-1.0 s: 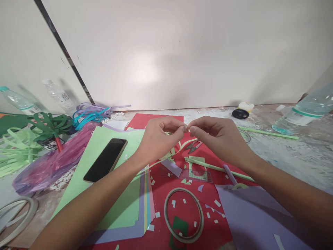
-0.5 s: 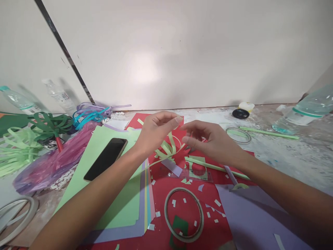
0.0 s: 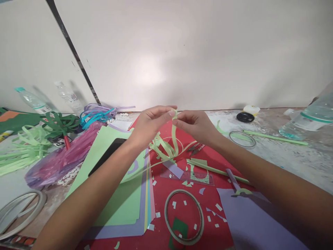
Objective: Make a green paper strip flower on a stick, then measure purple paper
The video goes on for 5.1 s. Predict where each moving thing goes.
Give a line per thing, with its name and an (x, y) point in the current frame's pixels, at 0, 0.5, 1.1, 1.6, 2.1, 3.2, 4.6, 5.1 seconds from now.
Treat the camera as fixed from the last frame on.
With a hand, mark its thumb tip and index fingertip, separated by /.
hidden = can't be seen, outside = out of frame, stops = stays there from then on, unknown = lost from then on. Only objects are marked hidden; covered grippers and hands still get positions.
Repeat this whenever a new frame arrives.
light green paper strip bundle: (166, 147) (159, 144) (158, 147) (156, 145) (161, 148) (166, 151) (166, 151) (167, 142)
thin white tape roll: (184, 217) (184, 217) (184, 217) (184, 217) (184, 217) (185, 212) (187, 128) (188, 151)
left hand: (174, 112)/(177, 113) (152, 108)/(152, 109) (144, 125)/(148, 121) (139, 108)/(140, 111) (168, 119)/(166, 129) (171, 127)/(184, 126) (183, 135)/(187, 119) (189, 158)/(190, 153)
right hand: (174, 121)/(176, 126) (168, 141)/(167, 137) (164, 128)/(165, 131) (158, 145)/(171, 143) (163, 135)/(181, 135) (179, 179)/(185, 182) (194, 129)/(196, 131) (192, 149)/(191, 150)

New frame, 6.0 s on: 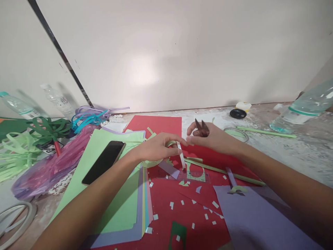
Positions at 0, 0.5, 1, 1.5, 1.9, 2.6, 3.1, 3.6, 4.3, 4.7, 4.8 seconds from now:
light green paper strip bundle: (152, 158) (152, 160) (152, 158) (152, 159) (152, 160) (151, 161) (152, 160) (152, 160) (152, 161) (151, 159) (140, 146)
thin white tape roll: (181, 155) (180, 152) (179, 151) (179, 156) (178, 156) (177, 156) (173, 153) (174, 156) (175, 161) (191, 164) (191, 164)
small thread snips: (201, 128) (192, 139) (189, 138) (186, 143) (187, 141) (185, 141) (187, 141) (186, 142) (189, 142) (196, 149) (197, 150)
left hand: (184, 150)/(188, 148) (182, 148)/(185, 151) (165, 137)/(177, 139) (176, 146)/(180, 147) (175, 143)/(178, 145) (173, 142)/(176, 146) (173, 140)/(173, 142) (174, 142)/(172, 145) (175, 142)/(171, 147) (179, 136)/(176, 141) (176, 135)/(175, 137)
right hand: (187, 137)/(191, 137) (180, 150)/(191, 152) (178, 151)/(187, 154) (177, 157)/(183, 159) (177, 156)/(184, 155) (175, 153)/(184, 157) (186, 145)/(195, 149) (183, 146)/(189, 148) (186, 146)/(190, 147) (188, 144)/(195, 149) (184, 139)/(190, 146)

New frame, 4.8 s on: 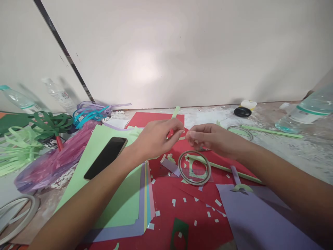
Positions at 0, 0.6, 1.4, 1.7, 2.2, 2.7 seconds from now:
light green paper strip bundle: (143, 142) (134, 140) (140, 142) (138, 142) stops
left hand: (180, 132)/(179, 134) (181, 135)/(180, 137) (194, 129)/(192, 141) (193, 130)/(200, 130) stops
right hand: (189, 136)/(194, 143) (188, 136)/(193, 140) (197, 128)/(198, 133) (199, 129)/(199, 133) (198, 130)/(197, 134) (197, 129)/(197, 135)

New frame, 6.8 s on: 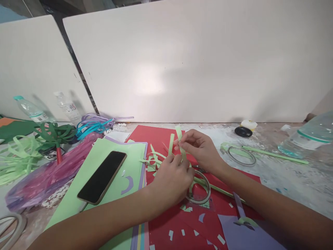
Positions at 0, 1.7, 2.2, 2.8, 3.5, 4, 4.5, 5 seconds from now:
light green paper strip bundle: (162, 157) (159, 134) (155, 138) (151, 141) (155, 147) (149, 120) (152, 143) (160, 150)
purple paper stick with green disc: (243, 215) (243, 215) (244, 217) (228, 193) (173, 129) (182, 127) (187, 127) (171, 121)
left hand: (184, 176)/(186, 176) (157, 115)/(157, 121) unknown
right hand: (180, 143)/(183, 143) (212, 170)/(204, 164) (259, 206)/(262, 197) (237, 204)/(241, 209) (168, 129)/(167, 136) (177, 129)/(179, 138) (182, 129)/(183, 135) (166, 127)/(165, 133)

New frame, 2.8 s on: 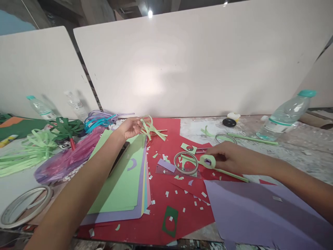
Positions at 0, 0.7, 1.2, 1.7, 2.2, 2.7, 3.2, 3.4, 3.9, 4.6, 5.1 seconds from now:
light green paper strip bundle: (150, 130) (153, 133) (148, 109) (151, 130) (155, 114) (176, 136) (158, 146) (156, 147) (159, 143) (162, 151) (161, 150)
purple paper stick with green disc: (209, 161) (167, 117) (174, 115) (179, 116) (165, 110) (169, 117) (172, 122) (177, 118) (178, 126) (178, 131) (176, 133)
left hand: (142, 121)/(147, 119) (153, 111)/(158, 110) (146, 71)/(160, 68) (153, 111)/(156, 110) (139, 108)/(134, 110) (123, 53)/(141, 75) (147, 117)/(149, 116) (159, 121)/(160, 121) (169, 114)/(167, 121) (175, 123)/(176, 127) (174, 124)/(173, 126)
right hand: (213, 166)/(216, 170) (163, 117)/(163, 123) (170, 116)/(172, 123) (175, 117)/(176, 123) (161, 114)/(161, 119) unknown

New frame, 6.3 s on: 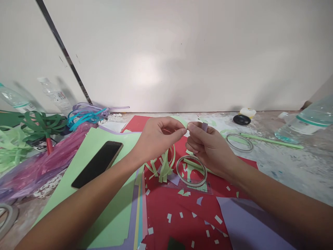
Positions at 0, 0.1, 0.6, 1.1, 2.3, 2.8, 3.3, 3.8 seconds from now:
purple paper stick with green disc: (205, 125) (205, 125) (209, 126) (214, 131) (214, 130) (214, 124) stops
right hand: (187, 124)/(196, 135) (187, 124)/(196, 136) (186, 128)/(186, 132) (187, 133)/(186, 135) (189, 134)/(192, 139) (188, 130)/(190, 138) (189, 132)/(190, 139) (188, 131)/(189, 135)

